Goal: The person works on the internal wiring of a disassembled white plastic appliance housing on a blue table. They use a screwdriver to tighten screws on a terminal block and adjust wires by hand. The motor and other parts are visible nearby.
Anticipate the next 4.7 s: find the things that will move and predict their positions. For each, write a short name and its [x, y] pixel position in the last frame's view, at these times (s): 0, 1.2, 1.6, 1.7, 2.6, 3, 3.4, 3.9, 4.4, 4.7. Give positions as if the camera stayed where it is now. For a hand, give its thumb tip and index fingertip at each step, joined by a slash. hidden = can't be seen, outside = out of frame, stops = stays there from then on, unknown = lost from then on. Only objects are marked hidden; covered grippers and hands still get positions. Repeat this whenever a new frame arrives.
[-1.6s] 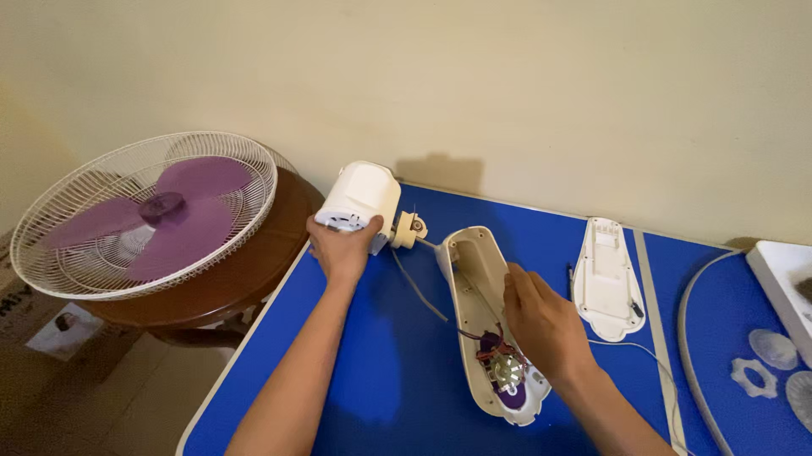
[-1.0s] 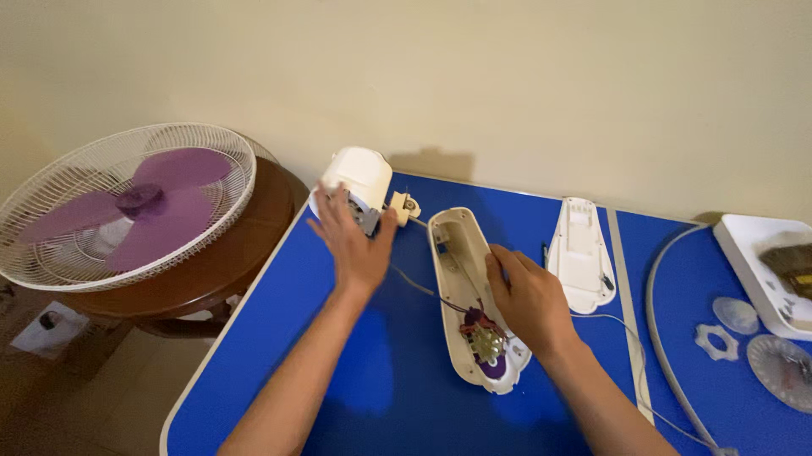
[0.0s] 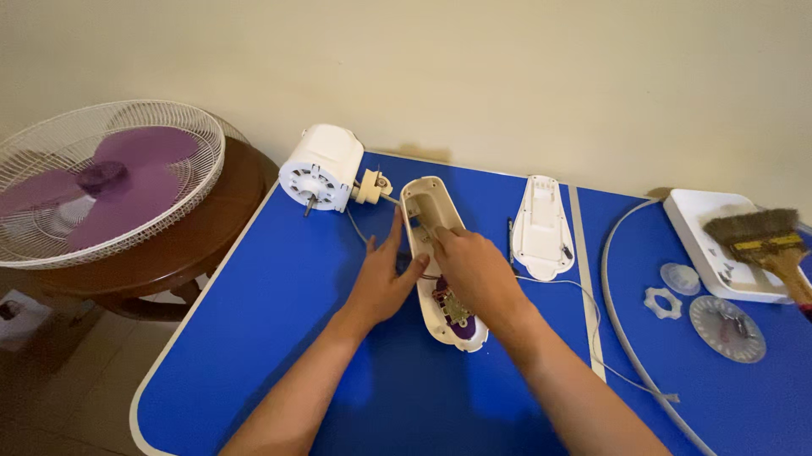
white plastic fan housing with wired switch: [439, 260] [448, 246] [441, 253] [436, 257] [442, 255] stops
black and red screwdriver: [511, 241] [511, 241] [511, 241] [511, 241] [511, 241] [511, 241] [511, 241] [511, 241] [511, 263] [519, 279]
small dark metal fastener: [567, 252] [567, 252] [567, 252] [571, 249] [522, 280] [513, 283] [509, 287] [502, 279] [501, 285] [500, 292]
thin grey power cord: [594, 304] [598, 334] [604, 316] stops
left hand: [428, 257]/[395, 204] [437, 260]/[401, 208] [429, 259]/[387, 210] [422, 256]/[376, 211] [507, 280]/[503, 267] [495, 285]/[496, 265] [494, 298]/[495, 279] [483, 290]/[481, 278] [487, 295]/[482, 284] [491, 305]/[487, 293]
right hand: [438, 247]/[442, 242] [567, 241]/[568, 232] [571, 253]/[573, 247] [571, 253]/[572, 249] [515, 288]/[505, 285] [504, 296]/[499, 289] [503, 301]/[501, 289] [548, 277]/[538, 276] [512, 276]/[514, 290] [523, 287]/[526, 293]

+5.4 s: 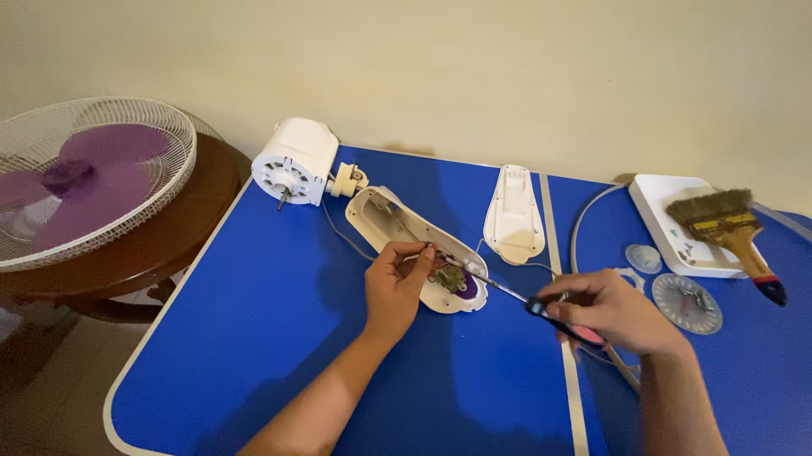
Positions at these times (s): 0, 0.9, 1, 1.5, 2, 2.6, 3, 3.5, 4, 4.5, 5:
white plastic fan housing with wired switch: [414, 243] [414, 243] [414, 243] [414, 243] [414, 243] [414, 243] [414, 243] [414, 243] [423, 249] [419, 250] [432, 240]
black and red screwdriver: [530, 304] [521, 298] [526, 298] [540, 320] [528, 346] [527, 350] [519, 350] [522, 353] [528, 351] [516, 343] [513, 325]
small dark metal fastener: [434, 248] [432, 246] [437, 248] [455, 255] [457, 258] [455, 256] [454, 256] [458, 258] [467, 252] [473, 244] [480, 230]
left hand: [429, 253]/[428, 250] [426, 253]/[426, 247] [430, 254]/[432, 247] [446, 264]/[448, 253] [448, 265]/[450, 256] [449, 267]/[450, 257] [449, 266]/[449, 257] [452, 269]/[452, 258] [427, 310]/[424, 238] [401, 287]/[403, 245] [414, 258]/[443, 228]
right hand: [546, 306]/[537, 306] [532, 299]/[514, 286] [526, 296]/[508, 277] [491, 312]/[478, 253] [470, 306]/[462, 254] [470, 305]/[459, 255] [467, 303]/[459, 255] [473, 307]/[462, 254] [478, 302]/[470, 247] [482, 294]/[477, 241] [487, 280]/[484, 229]

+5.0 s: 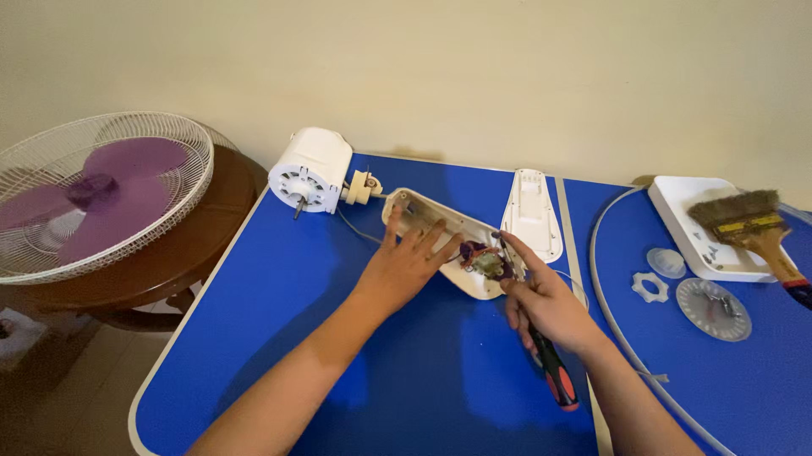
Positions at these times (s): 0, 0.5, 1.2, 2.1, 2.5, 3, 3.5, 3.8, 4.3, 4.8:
white plastic fan housing with wired switch: [449, 244] [454, 235] [447, 223] [446, 219] [448, 221] [453, 218] stops
black and red screwdriver: [538, 334] [542, 331] [525, 328] [478, 304] [460, 299] [456, 295] [456, 291] [458, 290] [474, 277] [486, 271]
small dark metal fastener: [497, 234] [504, 232] [485, 229] [441, 219] [427, 217] [430, 212] [432, 210] [433, 210] [438, 210] [440, 210]
left hand: [431, 262]/[459, 232] [439, 236]/[448, 220] [450, 237]/[442, 226] [439, 250]/[422, 235] [401, 236]/[410, 205] [402, 228]/[392, 193] [400, 229]/[395, 196] stops
right hand: [505, 285]/[502, 233] [511, 281]/[510, 228] [494, 280]/[490, 231] [450, 265]/[446, 217] [436, 257]/[433, 210] [439, 253]/[436, 208] [439, 251]/[438, 205] [439, 251]/[440, 206] [443, 242]/[442, 208] [450, 235]/[442, 209]

